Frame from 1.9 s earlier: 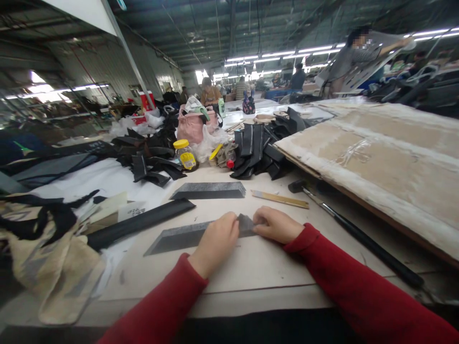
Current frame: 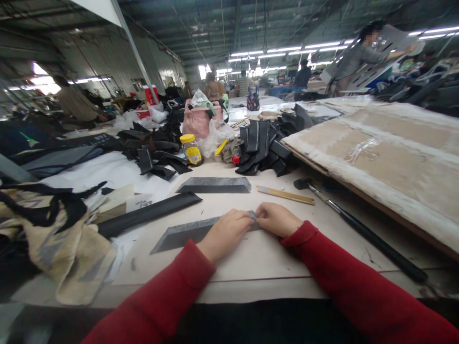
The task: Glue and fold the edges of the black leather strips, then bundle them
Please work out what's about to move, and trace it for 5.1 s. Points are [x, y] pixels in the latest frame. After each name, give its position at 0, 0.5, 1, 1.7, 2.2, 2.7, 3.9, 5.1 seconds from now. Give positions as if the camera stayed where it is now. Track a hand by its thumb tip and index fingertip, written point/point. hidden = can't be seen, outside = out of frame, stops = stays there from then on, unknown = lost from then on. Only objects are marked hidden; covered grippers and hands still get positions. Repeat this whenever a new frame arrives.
black leather strip with glued edge: [206, 231] [207, 232] [210, 232] [204, 234] [205, 232] [204, 233] [208, 232] [225, 225]
left hand: [249, 227]/[256, 225] [247, 241]/[252, 232] [247, 229]/[251, 228] [246, 228]/[252, 222] [245, 226]/[252, 219] [247, 224]/[256, 217] [247, 225]/[256, 207] [253, 210]/[258, 211]
right hand: [259, 221]/[257, 218] [259, 223]/[262, 224] [256, 222]/[264, 225] [257, 219]/[254, 221] [260, 223]/[254, 223] [262, 225]/[254, 226] [270, 226]/[262, 229] [267, 209]/[261, 211]

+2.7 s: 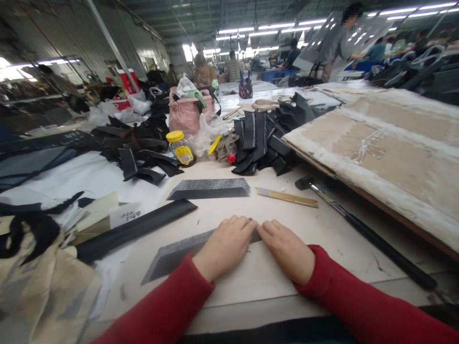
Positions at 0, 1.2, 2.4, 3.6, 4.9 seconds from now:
black leather strip with glued edge: [202, 249] [208, 248] [225, 235] [237, 233] [256, 238]
flat wooden folding stick with grey tip: [286, 197] [286, 197] [286, 197] [288, 197] [327, 265]
left hand: [250, 236]/[259, 226] [250, 237]/[259, 216] [254, 218]/[260, 217] [269, 257]/[281, 248] [281, 295]/[285, 280]
right hand: [266, 235]/[257, 236] [275, 237]/[266, 240] [270, 215]/[263, 218] [283, 218]/[277, 219] [300, 274]/[286, 263]

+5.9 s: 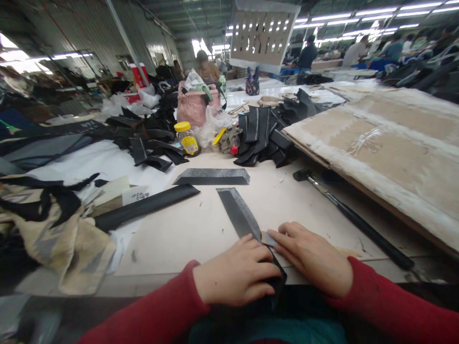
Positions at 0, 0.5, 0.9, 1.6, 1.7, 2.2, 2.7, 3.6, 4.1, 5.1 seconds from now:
black leather strip with glued edge: [249, 232] [250, 240] [250, 240] [255, 256] stops
flat wooden folding stick with grey tip: [306, 247] [302, 243] [287, 224] [291, 237] [289, 234] [276, 218] [273, 215] [264, 207] stops
left hand: [275, 292]/[281, 277] [253, 251]/[256, 245] [251, 250]/[256, 244] [240, 244]/[242, 235] [240, 244]/[242, 236] [240, 244]/[241, 236] [230, 225]/[233, 218] [222, 203]/[227, 195] [223, 204]/[227, 204] [221, 205]/[228, 204]
right hand: [274, 244]/[267, 236] [272, 243]/[265, 237] [258, 224]/[256, 223] [261, 238]/[254, 232] [260, 236]/[254, 231] [248, 221]/[247, 219] [246, 218]/[244, 217] [239, 210]/[239, 209] [238, 210]/[241, 210] [237, 207]/[236, 205]

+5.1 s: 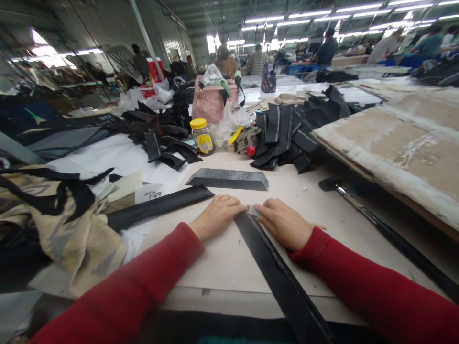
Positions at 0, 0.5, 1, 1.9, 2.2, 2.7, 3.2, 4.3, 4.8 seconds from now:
black leather strip with glued edge: [278, 271] [279, 266] [279, 263] [281, 267] [281, 265] [284, 266] [282, 267] [285, 254] [287, 253]
flat wooden folding stick with grey tip: [287, 219] [283, 211] [280, 202] [271, 203] [265, 202] [260, 205] [296, 205] [300, 207] [300, 207]
mallet with black handle: [383, 229] [383, 229] [383, 229] [383, 229] [383, 229] [383, 229] [383, 229] [328, 257] [343, 268]
left hand: [239, 212]/[246, 211] [239, 212]/[243, 212] [238, 212]/[242, 212] [231, 212]/[236, 209] [230, 212]/[231, 210] [225, 218]/[228, 215] [236, 203]/[234, 206] [248, 221]/[252, 214] [249, 222]/[251, 214]
right hand: [258, 217]/[255, 213] [257, 214]/[251, 208] [256, 211]/[250, 207] [250, 212]/[241, 207] [244, 213]/[236, 208] [238, 214]/[231, 210] [285, 200]/[275, 192] [345, 283]/[321, 249] [363, 298]/[338, 257]

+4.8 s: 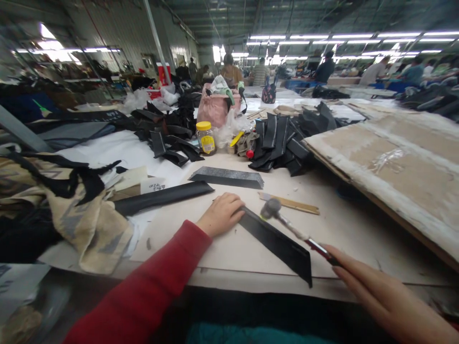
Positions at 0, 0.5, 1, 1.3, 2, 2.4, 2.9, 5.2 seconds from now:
black leather strip with glued edge: [275, 241] [274, 239] [275, 242] [276, 242] [266, 236] [270, 239] [278, 134] hidden
mallet with black handle: [319, 249] [333, 258] [318, 242] [304, 224] [350, 214] stops
left hand: [244, 213]/[246, 207] [243, 212]/[246, 206] [243, 213]/[245, 208] [243, 214]/[241, 211] [229, 203]/[232, 190] [230, 202]/[234, 196] [217, 182]/[216, 172] [236, 206]/[239, 203]
right hand: [333, 271]/[317, 242] [363, 296]/[340, 261] [335, 268]/[317, 241] [317, 247]/[302, 224] [350, 215]/[346, 203] [296, 234]/[287, 220] [299, 145]/[288, 142] outside

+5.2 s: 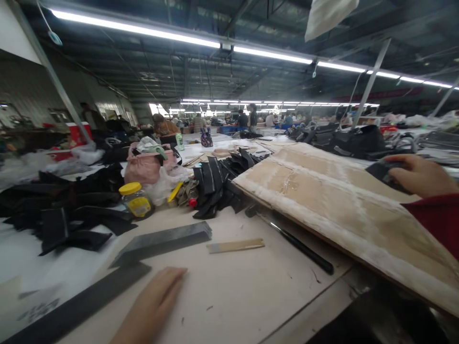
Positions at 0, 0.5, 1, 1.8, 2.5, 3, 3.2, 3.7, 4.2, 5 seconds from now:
black leather strip with glued edge: [384, 173] [282, 161] [180, 302] [188, 299] [191, 299] [186, 299] [185, 299] [186, 300] [189, 299] [196, 293]
flat wooden folding stick with grey tip: [236, 246] [236, 246] [236, 246] [248, 243] [256, 237] [256, 237] [256, 237] [256, 237] [256, 237] hidden
left hand: [181, 283]/[186, 274] [180, 281]/[186, 272] [100, 263]/[101, 253] [213, 300]/[220, 290] [228, 295]/[233, 292] [221, 278]/[230, 273] [219, 273]/[227, 272] [218, 276]/[228, 276] [223, 284]/[233, 289] [201, 261]/[200, 259]
right hand: [393, 167]/[390, 162] [304, 149]/[291, 137] [235, 255]/[228, 255] [247, 247]/[241, 242] [246, 251]/[239, 254] [241, 264]/[235, 268] [236, 259]/[237, 265] [237, 249]/[237, 256] [239, 248]/[246, 260] [221, 238]/[219, 242]

